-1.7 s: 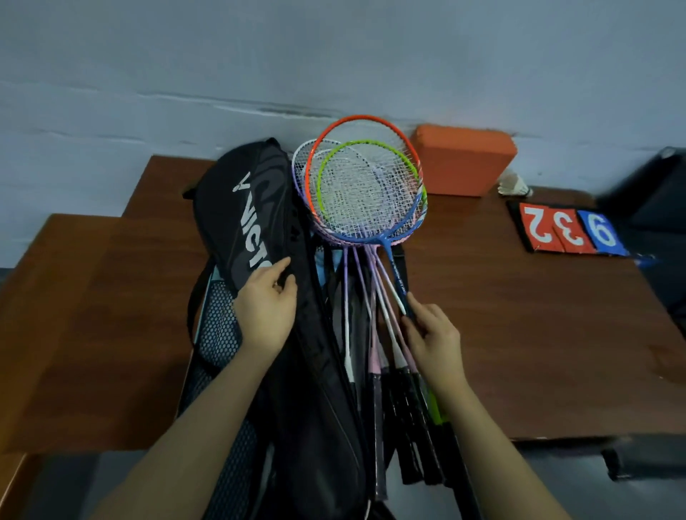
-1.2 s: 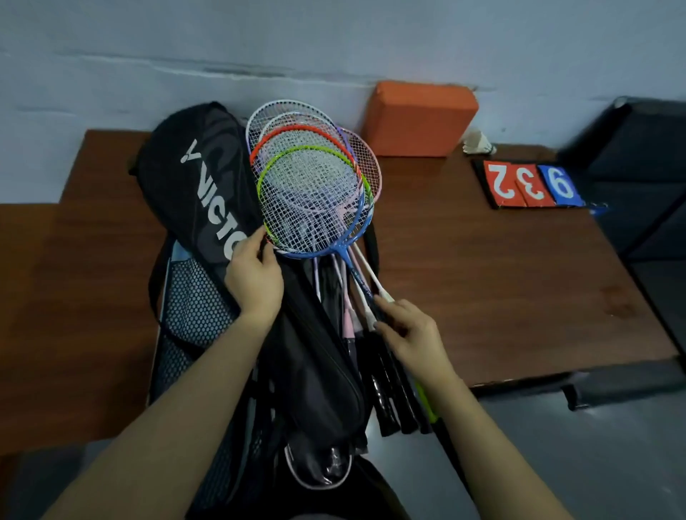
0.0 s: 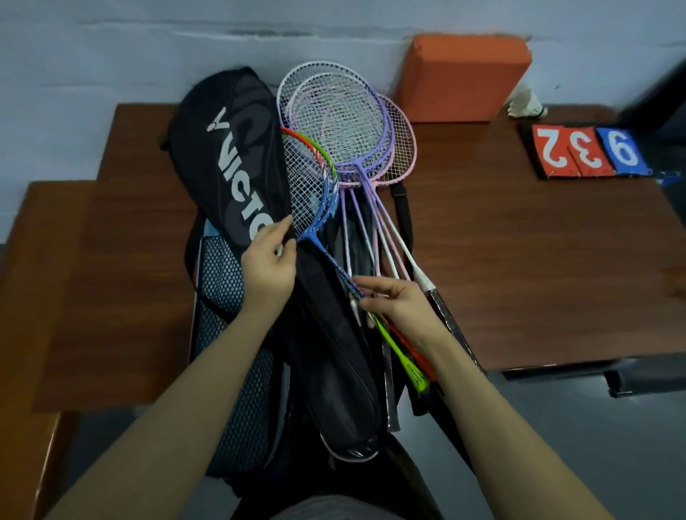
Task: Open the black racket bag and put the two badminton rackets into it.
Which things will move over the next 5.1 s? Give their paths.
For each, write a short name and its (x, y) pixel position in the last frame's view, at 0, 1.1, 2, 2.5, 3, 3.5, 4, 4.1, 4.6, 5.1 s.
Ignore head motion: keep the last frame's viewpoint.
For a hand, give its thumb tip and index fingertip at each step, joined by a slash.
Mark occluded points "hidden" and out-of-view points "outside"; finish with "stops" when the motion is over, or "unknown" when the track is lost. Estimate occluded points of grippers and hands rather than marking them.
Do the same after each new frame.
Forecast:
black Victor racket bag: (277, 257) (216, 266) (223, 300) (208, 315) (196, 313) (161, 323) (113, 334) (100, 335) (78, 340) (98, 351)
pair of orange-blue and green rackets: (334, 265) (262, 255) (266, 292) (245, 302) (228, 306) (210, 308) (190, 311) (181, 310) (115, 336) (120, 363)
left hand: (291, 240)/(287, 216) (237, 264)/(240, 242) (247, 369)/(240, 347) (237, 378)/(231, 352) (221, 370)/(213, 341) (211, 388)/(187, 357) (226, 495)/(202, 436) (197, 482)/(183, 437) (160, 472)/(144, 413) (168, 482)/(149, 457)
right hand: (364, 306)/(354, 282) (296, 301)/(286, 278) (305, 360)/(303, 338) (295, 355)/(274, 352) (275, 367)/(258, 346) (247, 363)/(248, 333) (216, 346)/(224, 336) (207, 347)/(213, 336) (174, 445)/(175, 406) (167, 470)/(175, 430)

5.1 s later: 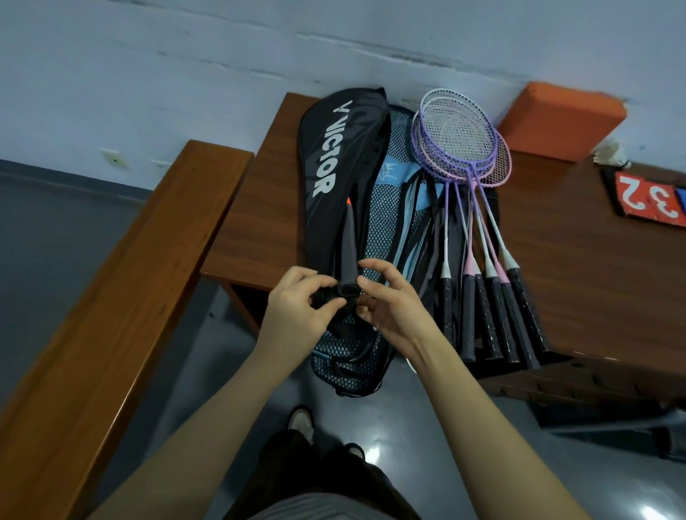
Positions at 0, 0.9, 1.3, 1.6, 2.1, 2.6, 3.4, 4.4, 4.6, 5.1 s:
black Victor racket bag: (334, 195) (379, 223) (372, 225) (361, 211) (359, 198) (352, 173) (332, 178) (328, 145) (330, 142) (326, 140)
pair of orange-blue and green rackets: (348, 204) hidden hidden hidden hidden hidden (345, 113) (332, 110) hidden hidden
left hand: (340, 300)/(334, 279) (386, 323)/(385, 296) (367, 277)/(365, 259) (342, 193)/(341, 193) (335, 179)/(326, 157) (348, 124)/(344, 121) (337, 110)/(335, 93) (312, 43)/(325, 42) (318, 42)/(329, 43) (322, 44)/(329, 44)
right hand: (353, 283)/(356, 265) (410, 308)/(419, 302) (405, 282)/(414, 271) (389, 208)/(400, 204) (384, 166)/(396, 160) (368, 140)/(372, 123) (358, 129)/(358, 119) (336, 88)/(336, 80) (339, 88)/(339, 82) (336, 55)/(332, 49)

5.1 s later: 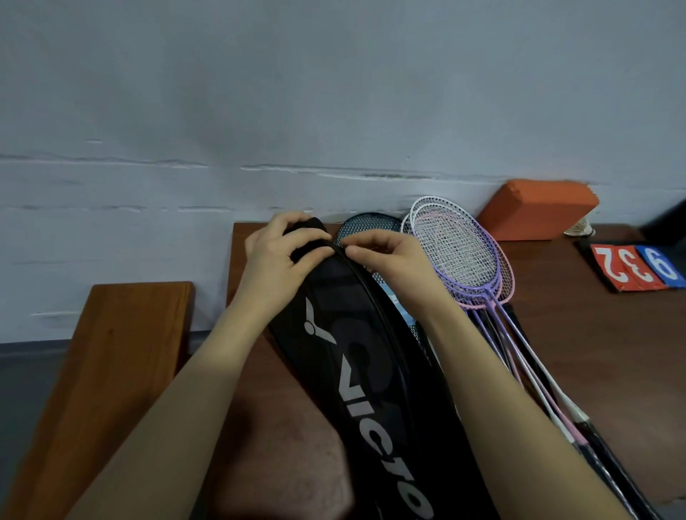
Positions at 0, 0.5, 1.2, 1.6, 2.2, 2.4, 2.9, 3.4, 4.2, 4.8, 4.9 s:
black Victor racket bag: (375, 391) (366, 391) (388, 422) (392, 438) (375, 418) (371, 418) (347, 401) (342, 394) (356, 441) (372, 446) (385, 462)
left hand: (330, 244)/(332, 232) (313, 252)/(316, 244) (326, 257)/(323, 251) (370, 306)/(375, 297) (343, 280)/(345, 277) (344, 290)/(350, 282) (356, 331)/(351, 325) (338, 302)/(339, 298) (366, 390)/(359, 384) (376, 391)/(369, 380) (395, 416)/(393, 390)
right hand: (349, 251)/(342, 243) (345, 256)/(337, 256) (401, 315)/(396, 314) (402, 323)/(397, 322) (415, 366)/(410, 363) (411, 358)/(401, 355) (375, 343)/(370, 341) (402, 378)/(398, 376) (398, 405)/(392, 404) (458, 460)/(451, 458) (457, 456)/(450, 456)

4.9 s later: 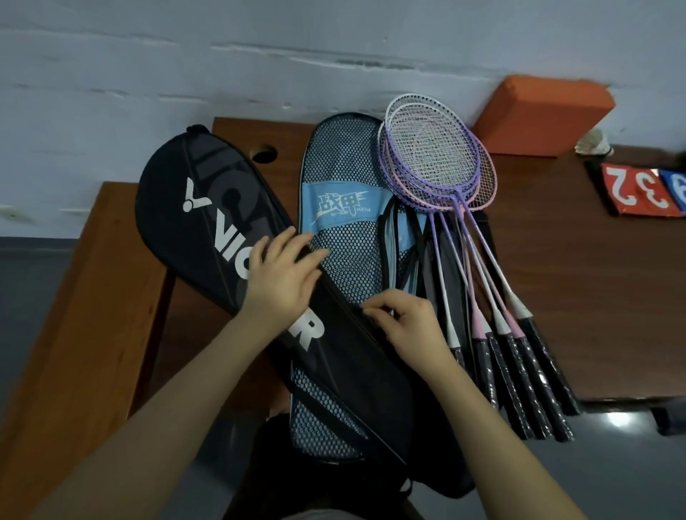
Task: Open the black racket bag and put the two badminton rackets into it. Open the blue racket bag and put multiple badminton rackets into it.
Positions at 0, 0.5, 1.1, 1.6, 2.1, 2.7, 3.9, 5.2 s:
black Victor racket bag: (300, 306) (305, 333) (289, 310) (289, 304) (289, 284) (269, 282) (274, 300) (240, 277)
left hand: (315, 270)/(322, 254) (319, 295)/(323, 285) (321, 284)/(337, 270) (401, 314)/(404, 307) (413, 303)/(413, 298) (312, 326)/(273, 302) (273, 327)/(240, 295) (212, 327)/(206, 299)
right hand: (367, 309)/(360, 307) (356, 313)/(350, 311) (441, 343)/(437, 344) (483, 350)/(476, 351) (473, 349)/(472, 333) (379, 320)/(376, 296) (323, 321)/(317, 291) (256, 323)/(262, 297)

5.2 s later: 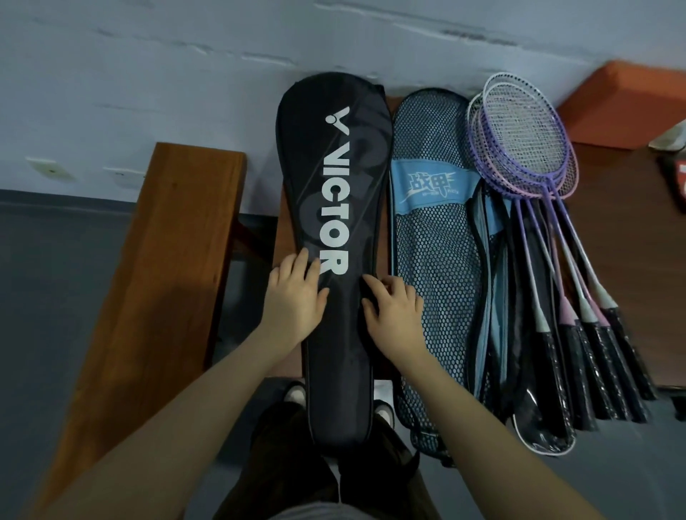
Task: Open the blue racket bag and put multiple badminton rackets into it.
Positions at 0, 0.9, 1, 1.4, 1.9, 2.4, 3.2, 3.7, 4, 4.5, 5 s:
blue mesh racket bag: (434, 263) (437, 262) (433, 260) (429, 258) (460, 282) (459, 292) (465, 281) (469, 289) (459, 300) (458, 293) (473, 276)
left hand: (319, 299)/(312, 271) (476, 291)/(466, 278) (484, 282)/(469, 271) (475, 276)/(470, 251) (498, 265)/(508, 251) (482, 275)/(479, 254) (501, 204)/(502, 177) (465, 225)/(474, 208) (454, 261)/(456, 231) (481, 250)/(482, 228) (505, 235)/(504, 200)
right hand: (366, 298)/(369, 273) (491, 294)/(494, 278) (489, 293)/(493, 276) (489, 294)/(492, 290) (516, 288)/(519, 271) (519, 271)/(519, 250) (524, 243)/(521, 221) (538, 238)/(518, 217) (522, 264)/(504, 242) (503, 240)/(493, 218) (516, 239)/(512, 215)

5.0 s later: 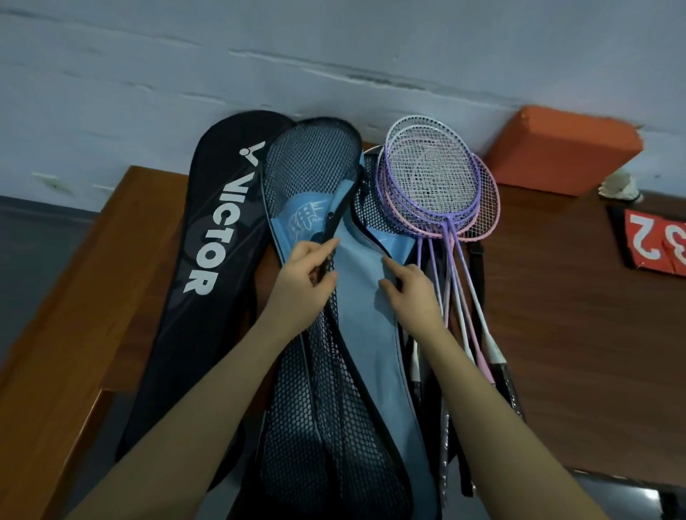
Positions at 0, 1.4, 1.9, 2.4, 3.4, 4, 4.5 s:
blue mesh racket bag: (343, 311) (366, 297) (356, 288) (352, 288) (361, 299) (366, 306) (365, 306)
pair of purple-white rackets: (449, 236) (451, 247) (447, 244) (442, 249) (480, 260) (474, 318) (465, 336)
left hand: (333, 268)/(335, 232) (384, 262)/(382, 235) (373, 259)/(374, 232) (375, 257)/(375, 231) (394, 241)/(391, 215) (380, 231)/(382, 211) (409, 254)/(387, 219)
right hand: (382, 276)/(386, 251) (465, 302)/(463, 290) (455, 280)/(466, 259) (447, 288)/(451, 265) (492, 305)/(497, 272) (489, 356)/(491, 333) (482, 372)/(477, 352)

